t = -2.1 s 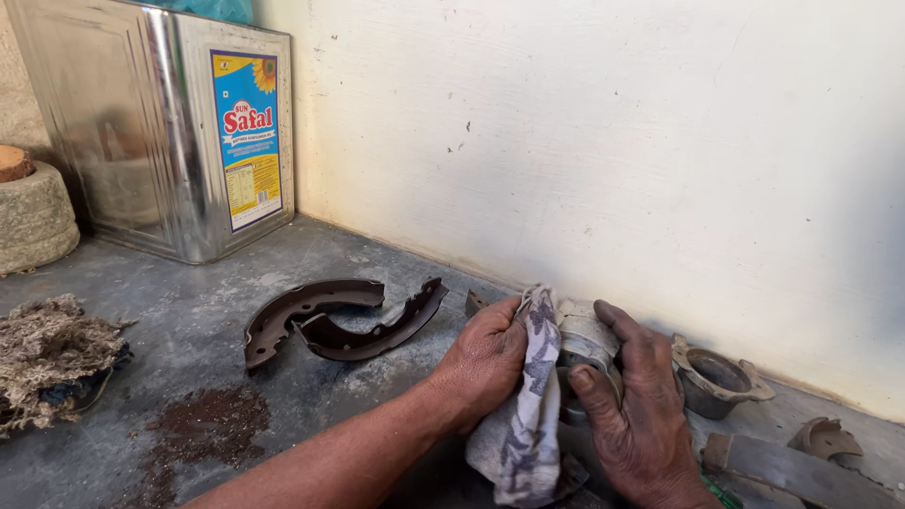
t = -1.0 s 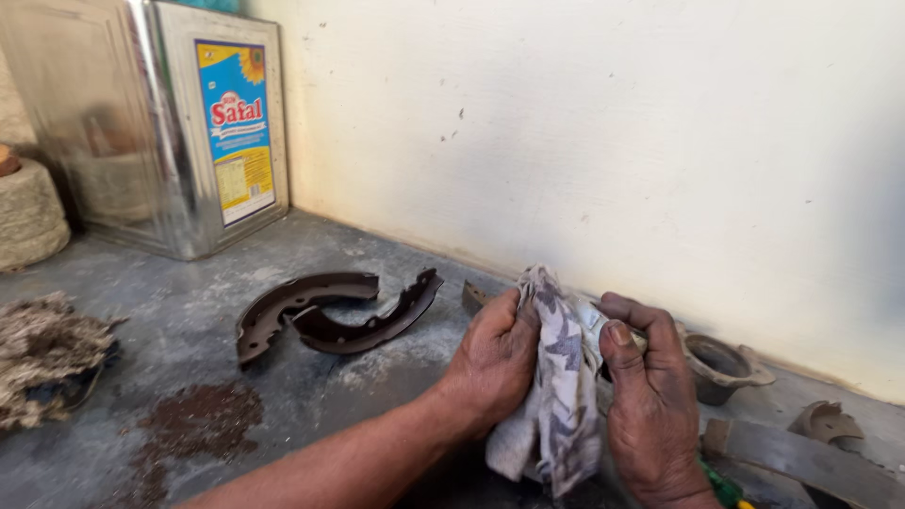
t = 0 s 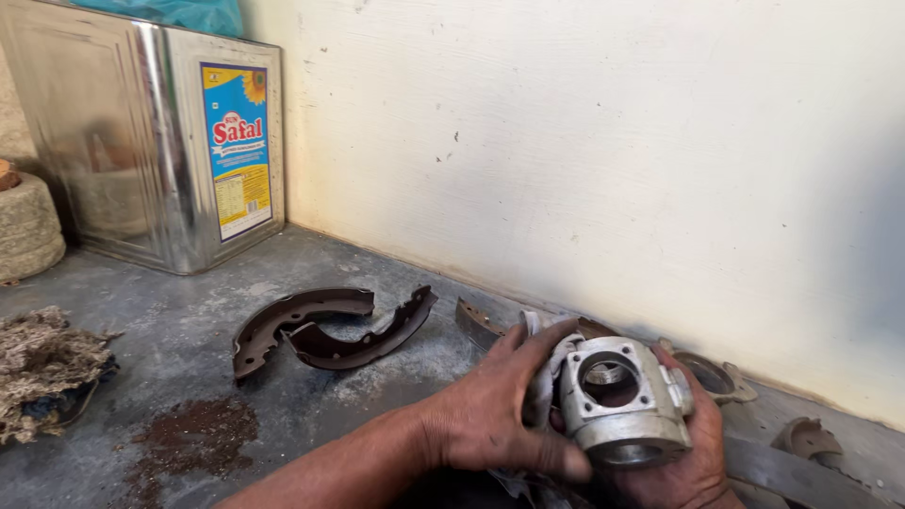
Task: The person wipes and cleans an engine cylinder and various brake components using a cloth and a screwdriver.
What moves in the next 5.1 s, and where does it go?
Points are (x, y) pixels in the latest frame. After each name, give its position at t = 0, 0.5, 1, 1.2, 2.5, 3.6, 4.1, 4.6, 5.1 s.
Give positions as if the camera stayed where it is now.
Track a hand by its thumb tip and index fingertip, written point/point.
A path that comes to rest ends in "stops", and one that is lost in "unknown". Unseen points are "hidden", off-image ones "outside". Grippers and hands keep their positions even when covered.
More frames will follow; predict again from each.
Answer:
silver metal engine cylinder housing: (622, 402) (601, 405) (598, 464) (593, 462) (529, 373) (538, 382) (527, 388) (527, 380) (523, 372)
white and grey patterned cloth: (542, 379) (557, 323) (582, 354) (585, 349) (621, 361) (634, 389) (556, 384) (571, 389) (564, 421)
left hand: (579, 478)/(560, 321) (602, 491)/(570, 336) outside/(606, 389) outside/(600, 391) (516, 365)/(516, 331) (488, 367)/(506, 333) (505, 373)/(525, 350) (490, 371)/(511, 344) (513, 358)/(502, 342)
right hand: (664, 345)/(611, 342) (641, 354)/(592, 353) (601, 381)/(577, 386) (615, 368)/(583, 364) (680, 312)/(653, 296) (670, 335)/(656, 335) (562, 360)/(569, 363) (580, 379)/(583, 352) (552, 385)/(557, 385)

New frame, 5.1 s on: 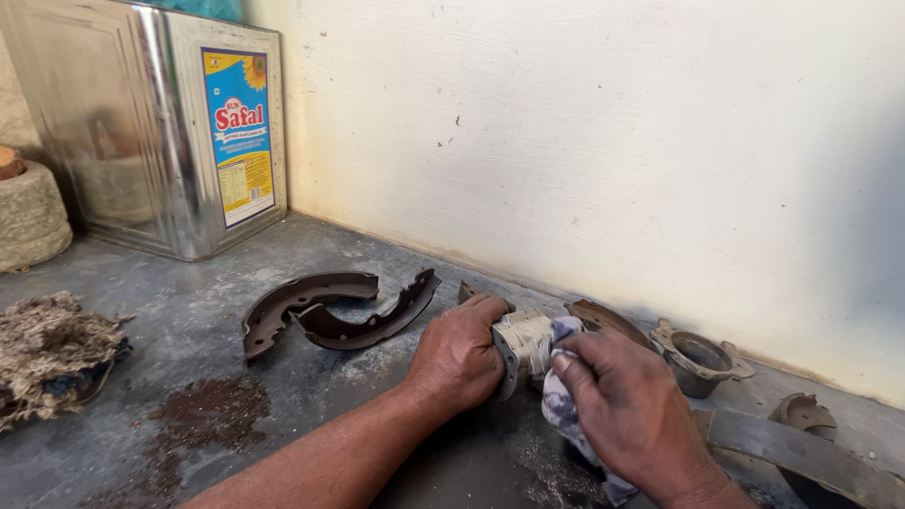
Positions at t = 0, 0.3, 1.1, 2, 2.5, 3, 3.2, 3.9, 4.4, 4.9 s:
silver metal engine cylinder housing: (526, 349) (531, 357) hidden (529, 338) (516, 351) (526, 390) (523, 393) (536, 366) (527, 369) (540, 364)
white and grey patterned cloth: (566, 396) (643, 404) (519, 390) (509, 400) (630, 375) (576, 388) (564, 389) (591, 426) (614, 401) (535, 408)
left hand: (517, 336)/(506, 321) (511, 342)/(511, 323) (540, 369)/(525, 347) (491, 334)/(490, 332) (497, 364)/(498, 295) (549, 350)/(531, 336) (542, 332)/(535, 335) (535, 320)/(518, 315) (534, 331)/(523, 316) (556, 360)/(543, 326)
right hand: (554, 361)/(559, 361) (693, 319)/(656, 316) (517, 365)/(523, 307) (521, 432)/(508, 406) (673, 338)/(666, 332) (579, 341)/(569, 346) (557, 345)/(556, 328) (613, 441)/(601, 408) (631, 390)/(627, 378) (520, 452)/(535, 434)

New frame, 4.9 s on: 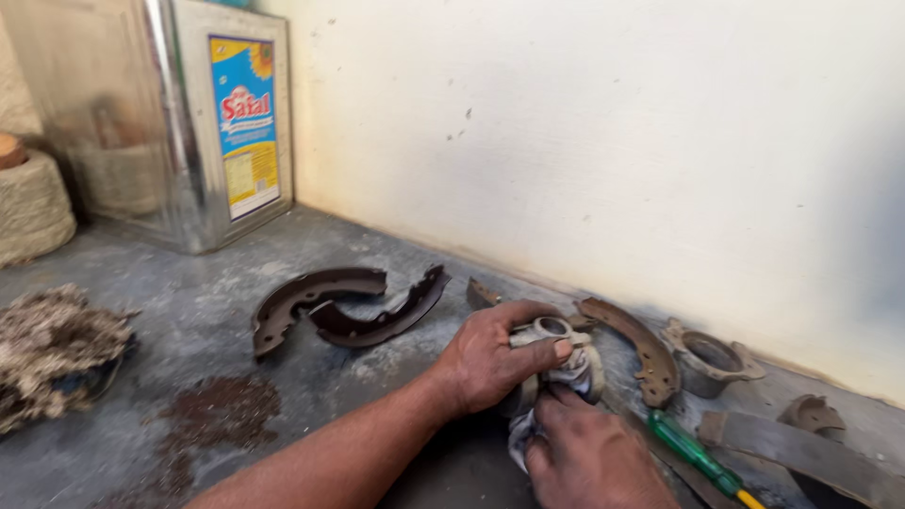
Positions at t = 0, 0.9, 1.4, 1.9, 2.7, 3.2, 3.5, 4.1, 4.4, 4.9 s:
silver metal engine cylinder housing: (552, 356) (546, 347) (559, 358) (558, 353) (553, 363) (556, 358) (550, 362) (543, 363) (532, 352) (527, 348)
white and grey patterned cloth: (544, 400) (551, 415) (537, 447) (535, 454) (528, 456) (540, 461) (534, 449) (534, 439) (531, 419) (529, 416)
left hand: (569, 352)/(554, 317) (566, 336)/(549, 310) (582, 353)/(561, 315) (576, 344)/(558, 313) (575, 357)/(557, 322) (579, 356)/(559, 320) (560, 326)/(541, 309) (536, 309)/(535, 314) (523, 292)/(522, 299) (511, 289)/(514, 291)
right hand: (529, 444)/(543, 426) (561, 422)/(568, 404) (567, 447)/(577, 391) (547, 433)/(554, 385) (552, 459)/(549, 411) (561, 428)/(556, 384) (560, 444)/(554, 407) (564, 432)/(542, 371) (551, 460)/(546, 357) (549, 469)/(541, 387)

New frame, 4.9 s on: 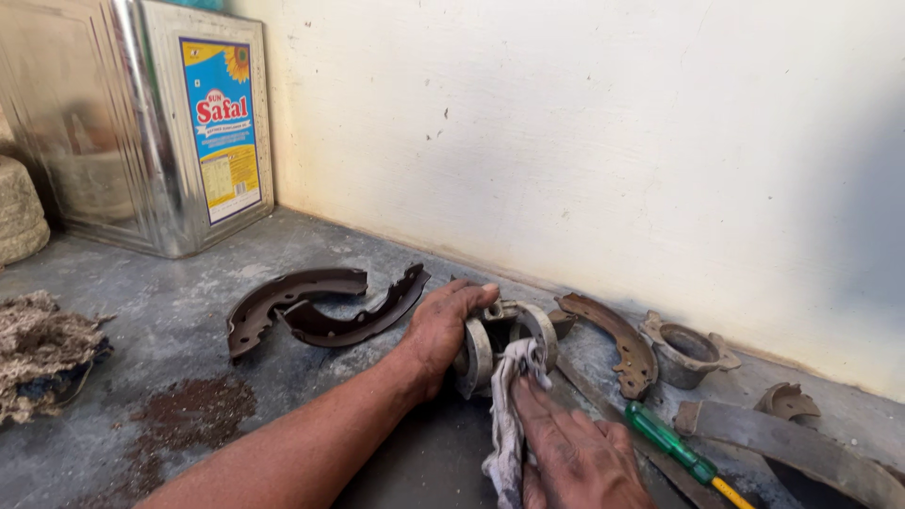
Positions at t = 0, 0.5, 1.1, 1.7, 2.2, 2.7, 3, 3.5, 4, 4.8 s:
silver metal engine cylinder housing: (506, 348) (503, 351) (523, 362) (515, 361) (515, 354) (515, 347) (516, 350) (518, 354) (520, 360) (526, 362)
white and grey patterned cloth: (511, 416) (669, 396) (629, 392) (532, 415) (506, 377) (508, 397) (505, 381) (512, 422) (651, 409) (551, 419)
left hand: (489, 289)/(494, 292) (486, 290)/(480, 290) (501, 307)/(504, 314) (506, 320)/(522, 319) (512, 320)/(527, 321) (505, 325)/(525, 322) (509, 328)/(528, 330) (498, 317)/(516, 316) (531, 317)/(501, 279) (527, 436)/(528, 325)
right hand: (531, 468)/(522, 386) (684, 375)/(687, 357) (655, 361)/(635, 347) (556, 438)/(535, 401) (502, 429)/(495, 346) (499, 497)/(503, 405) (482, 473)/(493, 365) (518, 470)/(520, 455) (701, 359)/(681, 345) (536, 406)/(546, 364)

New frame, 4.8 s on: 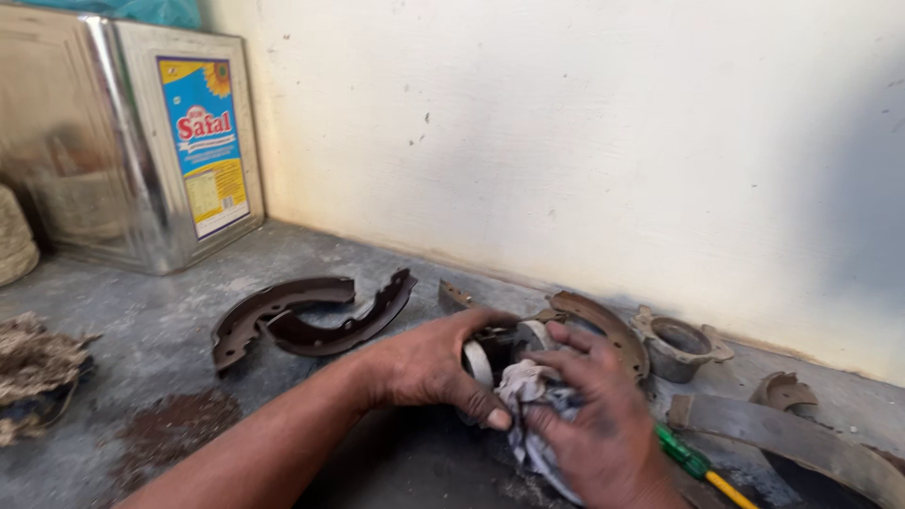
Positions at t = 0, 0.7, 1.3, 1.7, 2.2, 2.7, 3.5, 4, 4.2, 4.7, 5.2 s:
silver metal engine cylinder housing: (506, 359) (510, 376) (505, 360) (506, 357) (520, 359) (518, 358) (526, 353) (539, 356) (539, 350) (504, 354) (506, 354)
white and grey patterned cloth: (534, 417) (581, 426) (569, 417) (572, 427) (537, 444) (532, 461) (559, 412) (583, 401) (587, 403) (609, 402) (594, 404)
left hand: (504, 435)/(511, 322) (483, 414)/(482, 299) (503, 421)/(472, 309) (501, 422)/(481, 301) (519, 430)/(492, 316) (505, 433)/(494, 313) (534, 429)/(492, 326) (563, 428)/(501, 303) (577, 422)/(500, 306) (501, 391)/(486, 289) (477, 397)/(481, 297)
right hand: (519, 404)/(528, 361) (594, 389)/(568, 375) (601, 363)/(567, 366) (588, 381)/(585, 361) (550, 416)/(548, 399) (546, 422)/(533, 399) (554, 365)/(565, 344) (570, 342)/(563, 343) (585, 338)/(576, 342) (635, 341)/(643, 337) (617, 352)/(621, 338)

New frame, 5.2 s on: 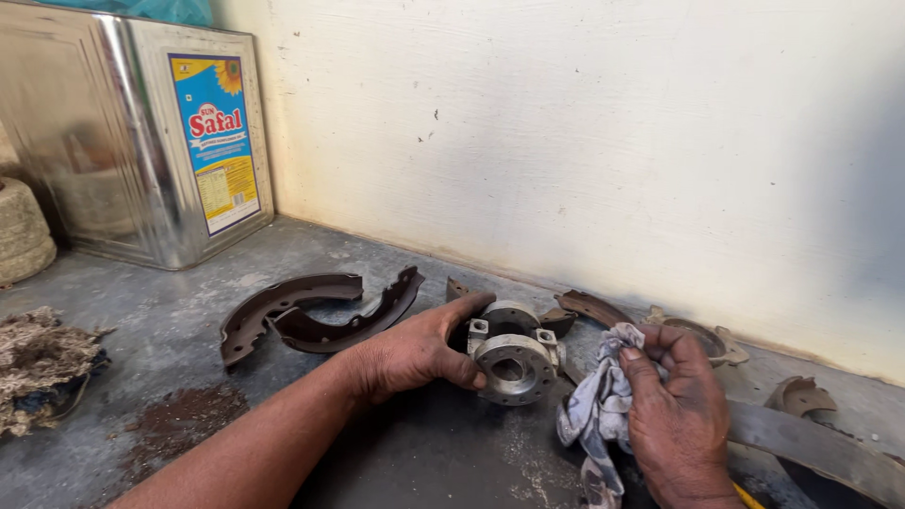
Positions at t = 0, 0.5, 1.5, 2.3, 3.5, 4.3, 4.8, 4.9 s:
white and grey patterned cloth: (601, 404) (588, 404) (565, 447) (557, 421) (531, 441) (557, 422) (625, 365) (617, 375)
left hand: (482, 396)/(487, 296) (471, 410)/(504, 295) (478, 338)/(468, 302) (478, 287)/(479, 305) (490, 327)/(489, 311) (495, 330)/(497, 319) stops
right hand: (625, 352)/(629, 338) (605, 353)/(612, 337) (565, 404)/(552, 395) (550, 394)/(555, 387) (537, 421)/(542, 395) (610, 383)/(600, 348) (641, 332)/(677, 317) (643, 333)/(665, 330)

